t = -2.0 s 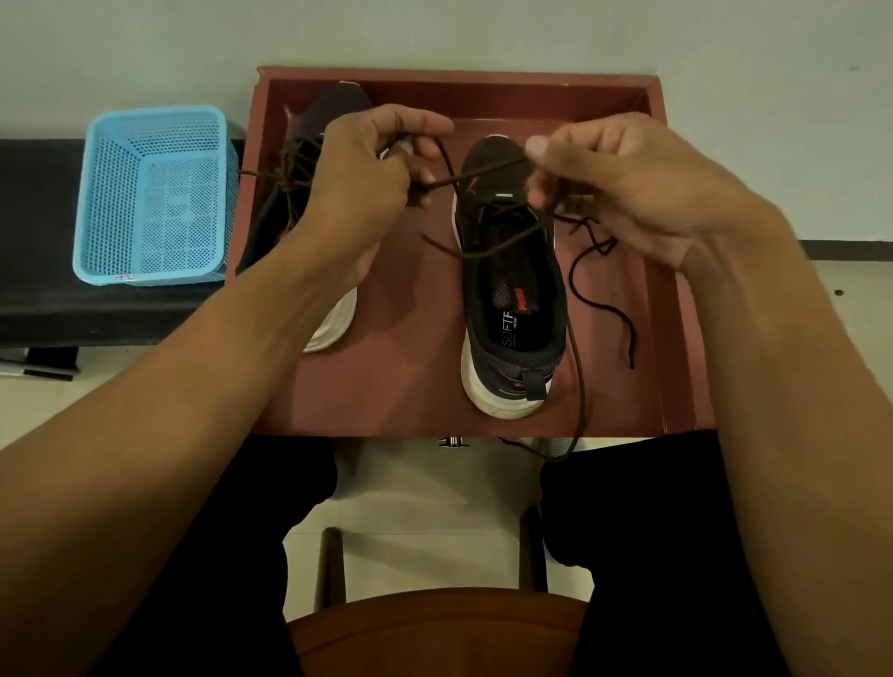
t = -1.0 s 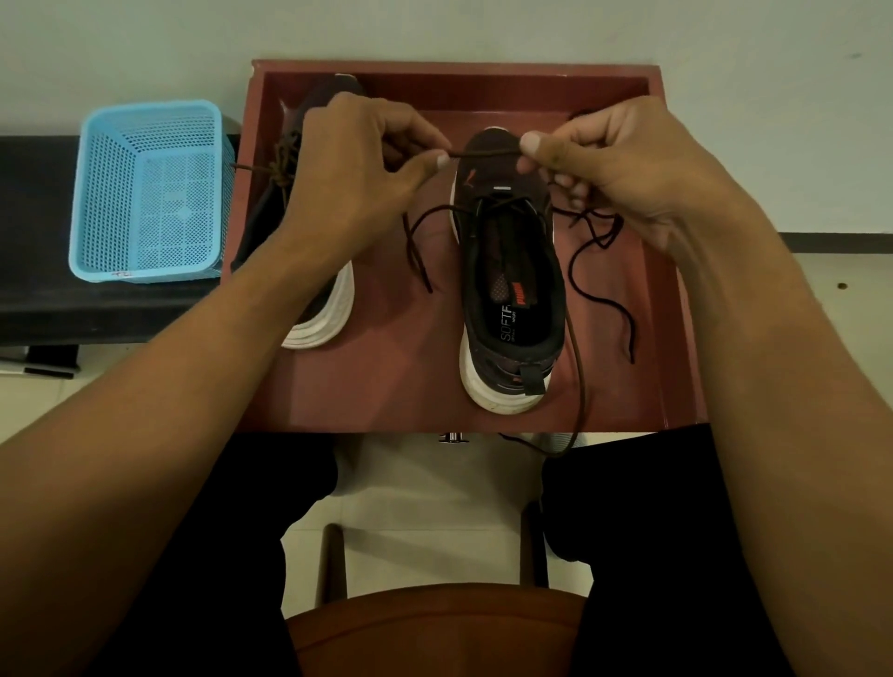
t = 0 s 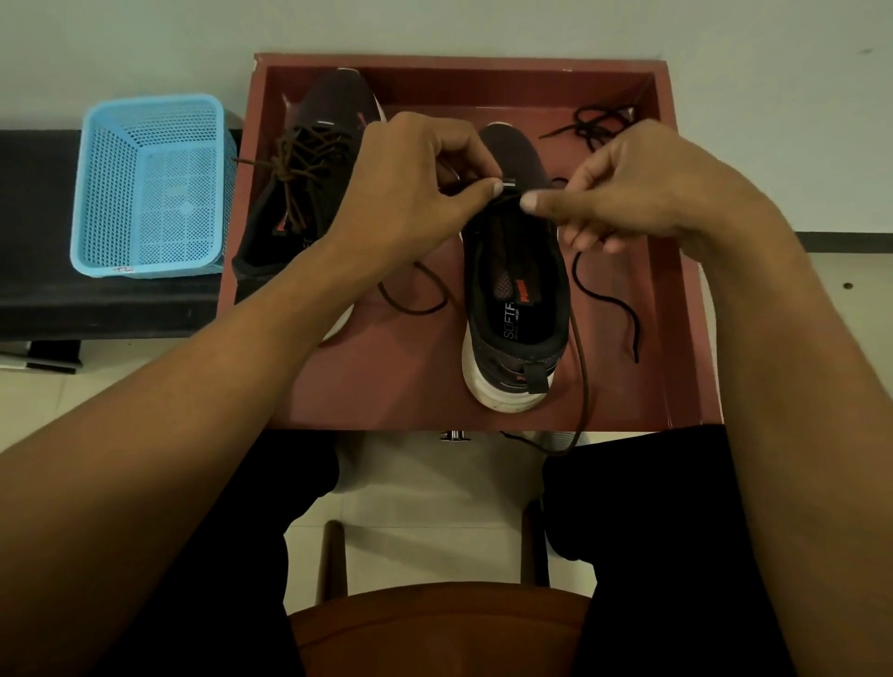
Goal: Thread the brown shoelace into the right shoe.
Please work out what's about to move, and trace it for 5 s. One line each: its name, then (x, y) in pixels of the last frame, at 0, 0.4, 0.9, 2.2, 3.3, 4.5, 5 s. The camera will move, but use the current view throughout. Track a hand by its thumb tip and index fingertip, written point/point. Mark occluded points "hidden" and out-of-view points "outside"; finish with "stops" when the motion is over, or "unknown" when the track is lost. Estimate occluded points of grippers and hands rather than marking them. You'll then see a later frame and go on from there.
black sneaker with white sole: (512, 269) (498, 267) (492, 268) (482, 272) stops
brown shoelace: (500, 200) (502, 208) (504, 211) (507, 225) (497, 223) (517, 229) (511, 227)
left hand: (501, 180)/(495, 180) (497, 206)/(498, 203) (501, 208)/(498, 205) (495, 221)/(494, 204) (483, 253)/(410, 197) (475, 250)/(412, 290) (464, 254)/(408, 281)
right hand: (523, 202)/(552, 222) (542, 225)/(539, 227) (533, 221)/(528, 220) (520, 230)/(521, 230) (516, 235)/(522, 228) (541, 244)/(547, 241) (538, 248)/(541, 237)

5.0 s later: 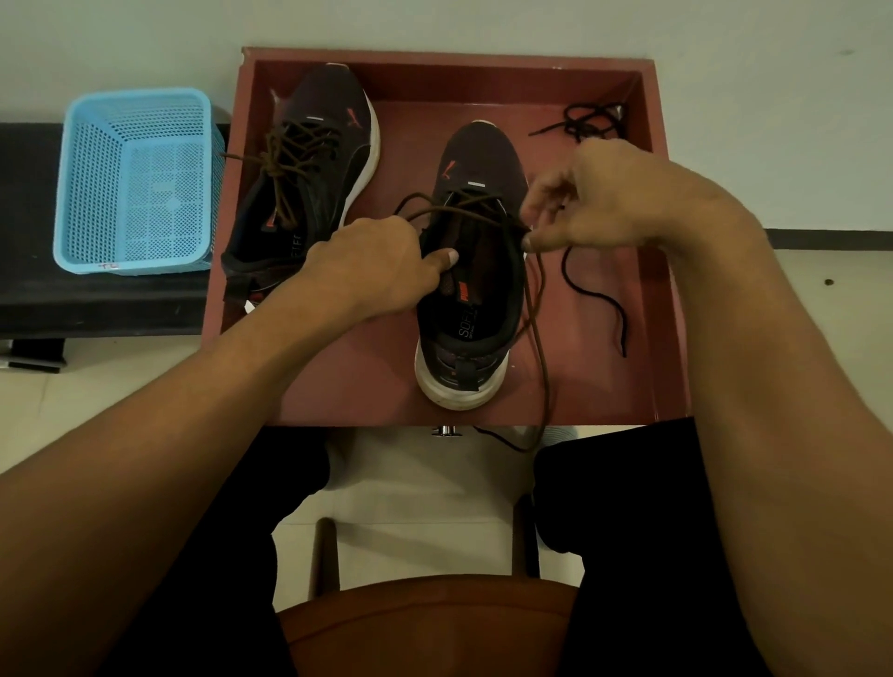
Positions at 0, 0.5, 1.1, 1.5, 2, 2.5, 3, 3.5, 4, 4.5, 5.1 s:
brown shoelace: (502, 225) (516, 231) (505, 229) (530, 234) (524, 233) (518, 229) (507, 226) (530, 227) (521, 207) (493, 133) (513, 192)
left hand: (455, 251)/(401, 278) (451, 254)/(400, 277) (448, 254)/(401, 286) (444, 252)/(401, 300) (446, 252)/(403, 296) (447, 251)/(403, 292) (452, 253)/(406, 283) (451, 253)/(403, 277) (476, 214)/(406, 237) (470, 170)/(444, 189) (483, 247)/(453, 252)
right hand: (529, 245)/(532, 234) (561, 258)/(572, 254) (513, 231)/(519, 230) (578, 262)/(587, 254) (527, 236)/(536, 238) (525, 224)/(528, 242) (509, 227)/(511, 234) (509, 190)/(518, 210) (524, 71)/(525, 122) (537, 36)/(570, 115) (641, 31)/(647, 63)

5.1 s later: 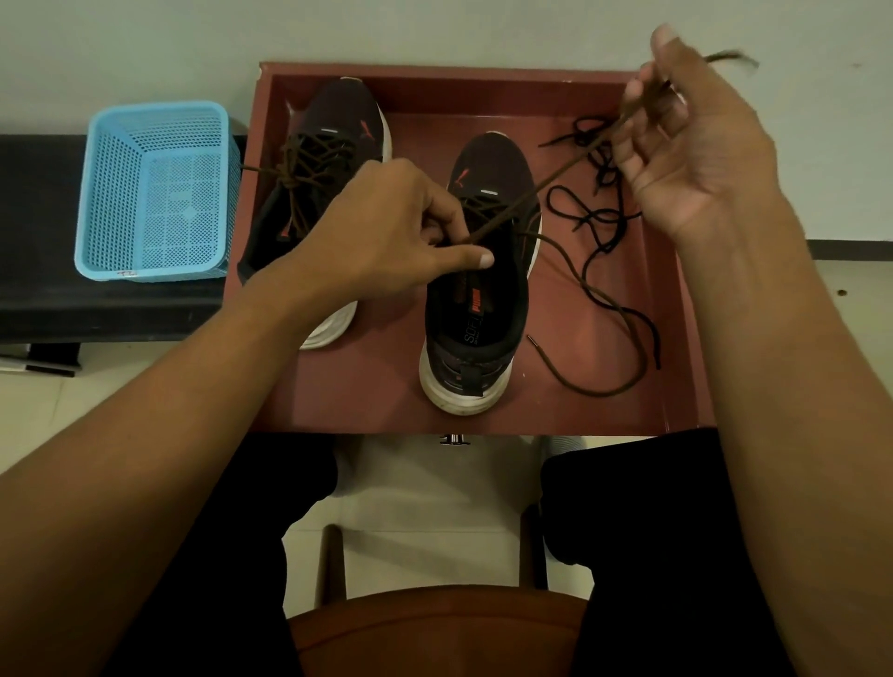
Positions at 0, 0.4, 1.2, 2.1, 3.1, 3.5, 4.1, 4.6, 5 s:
brown shoelace: (523, 202) (526, 250) (503, 264) (453, 213) (452, 220) (446, 225) (445, 228) (446, 229) (452, 224)
left hand: (493, 256)/(463, 261) (504, 245)/(481, 239) (431, 228)/(446, 224) (428, 235)/(448, 223) (423, 221)/(417, 232) (417, 229)/(416, 221) (404, 251)/(390, 246) (387, 253)/(436, 224) (442, 230)/(446, 224)
right hand: (652, 45)/(657, 76) (547, 138)/(532, 143) (469, 220)/(467, 215) (457, 208)/(461, 213) (455, 224)/(459, 210) (461, 223)/(459, 208) (461, 224)/(459, 216) (463, 228)/(465, 217) (464, 225)/(459, 211)

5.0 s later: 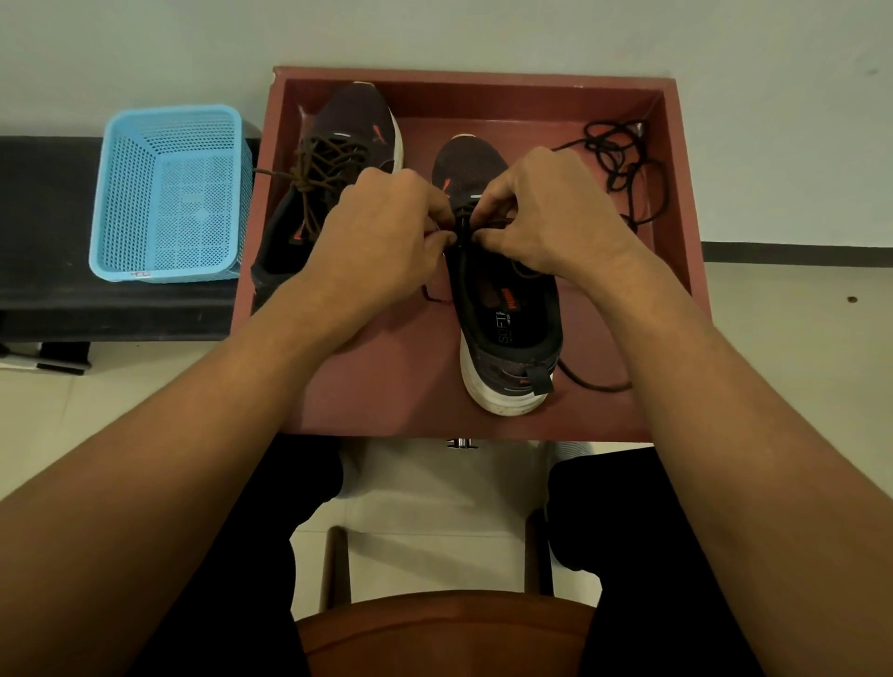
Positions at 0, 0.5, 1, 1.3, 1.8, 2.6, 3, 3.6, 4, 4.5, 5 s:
brown shoelace: (463, 228) (457, 236) (479, 229) (497, 230) (500, 226) (504, 219) (503, 216) (501, 206) (505, 206) (504, 205) (459, 186)
left hand: (454, 233)/(457, 227) (415, 265)/(418, 254) (444, 240)/(447, 236) (410, 251)/(476, 223) (456, 226)/(474, 223) (443, 230)/(476, 224) (428, 236)/(481, 220) (414, 204)/(459, 210) (471, 206)/(466, 219) (447, 209)/(468, 220) (455, 136)/(478, 143)
right hand: (475, 228)/(470, 214) (472, 239)/(473, 224) (501, 262)/(493, 198) (519, 279)/(529, 212) (530, 248)/(539, 215) (537, 243)/(545, 211) (533, 237)/(538, 210) (534, 219)/(546, 204) (549, 226)/(546, 225) (555, 221)/(542, 219) (488, 202)/(478, 198)

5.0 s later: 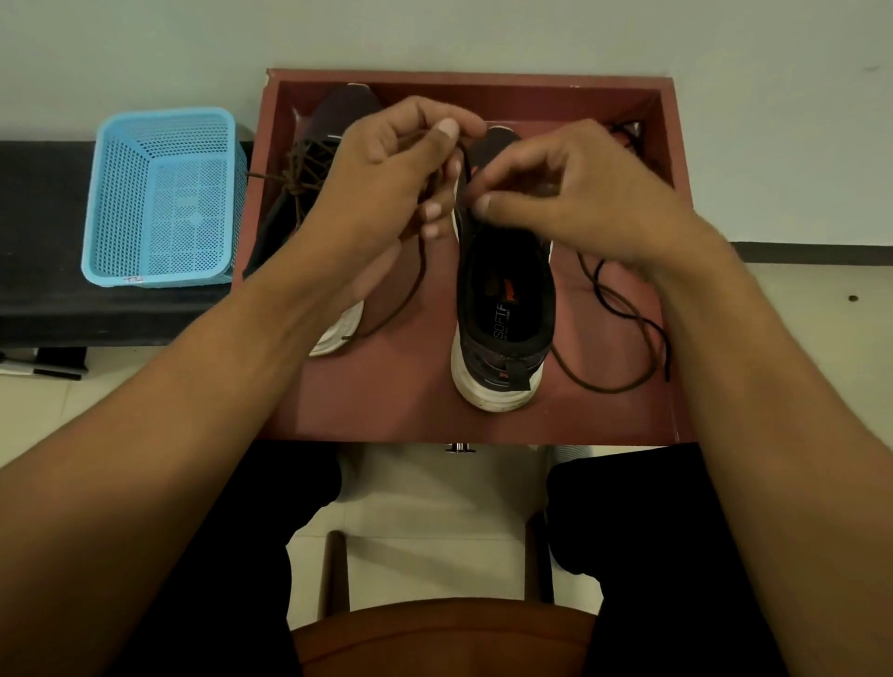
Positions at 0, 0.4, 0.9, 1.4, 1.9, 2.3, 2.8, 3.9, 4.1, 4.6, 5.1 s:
brown shoelace: (453, 188) (450, 180) (487, 182) (508, 194) (520, 205) (521, 212) (517, 211) (514, 212) (513, 212) (511, 211) (515, 217)
left hand: (450, 138)/(473, 145) (430, 113)/(456, 113) (401, 128)/(431, 123) (499, 169)/(510, 149) (511, 194)/(504, 197) (514, 214)/(512, 209) (520, 223)/(516, 215) (510, 232)/(508, 230) (512, 229)/(510, 228) (506, 227)/(505, 229) (514, 229)/(513, 229)
right hand: (483, 205)/(473, 200) (412, 240)/(437, 259) (522, 160)/(528, 192) (508, 158)/(523, 182) (514, 242)/(539, 244) (550, 245)/(542, 238) (541, 239)/(533, 233) (540, 244)/(537, 240) (539, 244)/(534, 239) (538, 241)/(534, 238) (541, 232)/(531, 240)

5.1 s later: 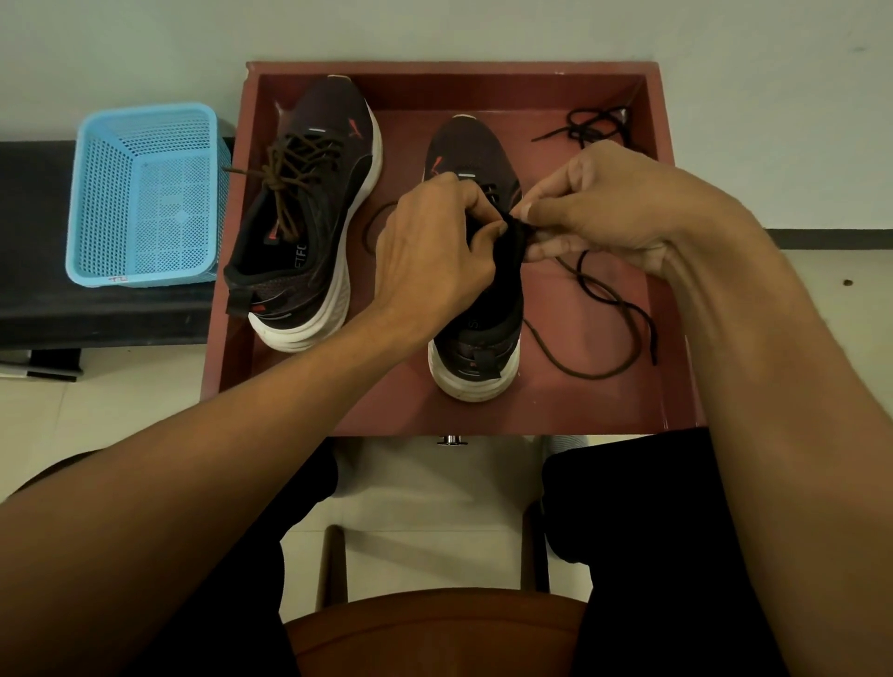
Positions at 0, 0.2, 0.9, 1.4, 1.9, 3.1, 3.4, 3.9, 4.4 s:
black sneaker with white sole: (486, 262) (484, 259) (478, 259) (480, 261) (485, 265) (478, 264) (470, 265) stops
brown shoelace: (500, 207) (503, 205) (511, 217) (518, 230) (521, 238) (525, 236) (530, 238) (499, 231) (470, 206)
left hand: (499, 219)/(497, 219) (500, 220)/(497, 214) (490, 231)/(486, 205) (496, 232)/(508, 211) (495, 239)/(508, 225) (486, 233)/(499, 219) (476, 234)/(490, 219) (475, 234)/(479, 198) (509, 248)/(478, 291)
right hand: (526, 222)/(516, 230) (524, 226)/(518, 233) (538, 239)/(524, 234) (520, 233)/(518, 239) (523, 242)/(522, 245) (521, 235)/(520, 229) (577, 245)/(581, 243) (507, 235)/(499, 222) (498, 233)/(494, 230)

